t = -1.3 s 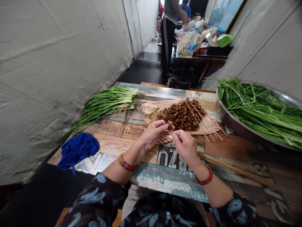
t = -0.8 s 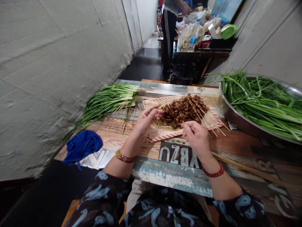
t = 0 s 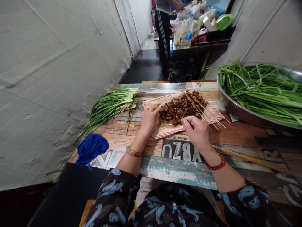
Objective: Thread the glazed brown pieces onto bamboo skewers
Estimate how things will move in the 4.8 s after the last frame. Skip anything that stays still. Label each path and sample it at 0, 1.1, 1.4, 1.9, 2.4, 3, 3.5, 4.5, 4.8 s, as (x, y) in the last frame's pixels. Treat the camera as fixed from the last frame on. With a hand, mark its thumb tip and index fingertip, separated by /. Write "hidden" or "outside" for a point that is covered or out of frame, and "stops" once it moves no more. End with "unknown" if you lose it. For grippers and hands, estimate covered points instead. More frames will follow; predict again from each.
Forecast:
bamboo skewer with glazed pieces: (178, 118) (171, 121) (166, 122) (162, 122) stops
glazed brown piece: (177, 117) (173, 122) (169, 125) stops
left hand: (159, 114)/(162, 109) (152, 108)/(152, 104) (150, 107)/(151, 106) (148, 107)/(148, 108) (149, 107)/(148, 108) (151, 109)/(150, 108) (153, 110)/(152, 108) stops
right hand: (184, 120)/(182, 122) (179, 127)/(176, 127) (175, 134)/(170, 132) stops

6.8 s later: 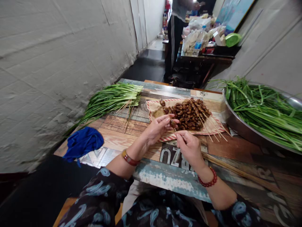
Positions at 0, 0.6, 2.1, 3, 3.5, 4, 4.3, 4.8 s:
bamboo skewer with glazed pieces: (171, 122) (169, 123) (169, 123) (170, 123) (191, 114) (205, 107) (207, 112) hidden
glazed brown piece: (173, 124) (171, 126) (171, 126) (171, 125) (192, 116) hidden hidden hidden
glazed brown piece: (162, 103) (160, 106) (160, 107) (160, 108) (183, 98) hidden hidden hidden
left hand: (171, 119)/(175, 117) (164, 114)/(168, 114) (164, 113)/(169, 114) (164, 114)/(168, 115) (157, 106)/(161, 107) (155, 105)/(160, 107) (155, 106)/(160, 108) (160, 108)/(163, 110)
right hand: (177, 134)/(175, 137) (175, 137)/(173, 139) (175, 136)/(173, 138) (176, 136)/(173, 139) (198, 124)/(194, 126) (212, 115)/(210, 118) (222, 122)/(219, 124) (213, 157)/(211, 158)

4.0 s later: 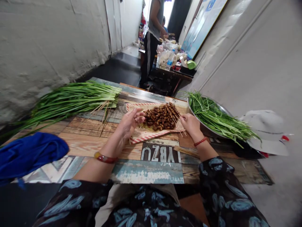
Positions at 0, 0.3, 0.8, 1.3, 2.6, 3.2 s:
bamboo skewer with glazed pieces: hidden hidden hidden hidden (172, 136) (159, 129)
bundle of bamboo skewers: (194, 154) (194, 154) (194, 154) (183, 151) (184, 152) (191, 154)
left hand: (137, 108)/(142, 110) (137, 108)/(142, 110) (142, 110)/(144, 112) (158, 123)/(159, 121) (165, 144)/(173, 136) (152, 128)/(154, 119)
right hand: (181, 117)/(181, 120) (188, 122)/(187, 123) (183, 150)/(182, 151) (179, 148)/(179, 150) (180, 152)/(179, 153) (195, 153)/(193, 155)

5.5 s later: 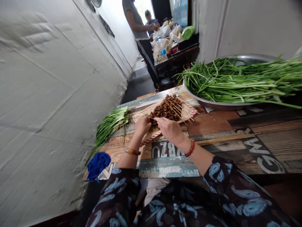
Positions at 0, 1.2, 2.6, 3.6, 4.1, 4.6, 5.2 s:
bamboo skewer with glazed pieces: (155, 119) (151, 126) (150, 126) stops
glazed brown piece: (150, 119) (140, 121) (142, 122) (142, 123) (143, 123) stops
left hand: (150, 123)/(150, 124) (141, 123)/(143, 121) (141, 123)/(143, 118) (141, 123)/(141, 121) (142, 124)/(143, 121) stops
right hand: (159, 123)/(153, 119) (158, 131)/(153, 127) (158, 132)/(152, 128) (157, 132)/(151, 128) (157, 132)/(151, 128) (158, 131)/(151, 127) (156, 132)/(153, 130)

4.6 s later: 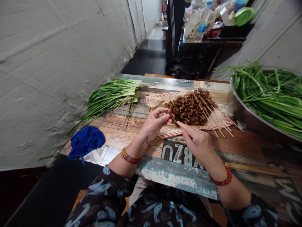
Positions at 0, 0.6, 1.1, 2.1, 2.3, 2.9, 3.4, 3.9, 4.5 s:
right hand: (185, 132)/(176, 122) (182, 132)/(176, 126) (181, 131)/(176, 127) (181, 134)/(173, 123) (181, 132)/(175, 128) (180, 131)/(175, 129) (180, 132)/(173, 127) (180, 131)/(174, 128) (177, 132)/(172, 131)

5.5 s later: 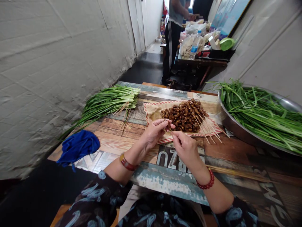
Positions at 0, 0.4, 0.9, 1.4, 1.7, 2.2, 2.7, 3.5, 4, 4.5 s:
bamboo skewer with glazed pieces: (170, 130) (179, 125) (183, 125) (183, 122) (178, 122) (170, 128) stops
glazed brown piece: (168, 126) (178, 124) (182, 124) (182, 122) (179, 123) (172, 130) stops
left hand: (171, 124)/(172, 123) (162, 116)/(163, 113) (169, 125)/(170, 124) unknown
right hand: (175, 136)/(170, 136) (186, 131)/(182, 130) (188, 131)/(183, 129) (189, 131)/(183, 125) (186, 132)/(181, 129) (179, 139)/(174, 136) stops

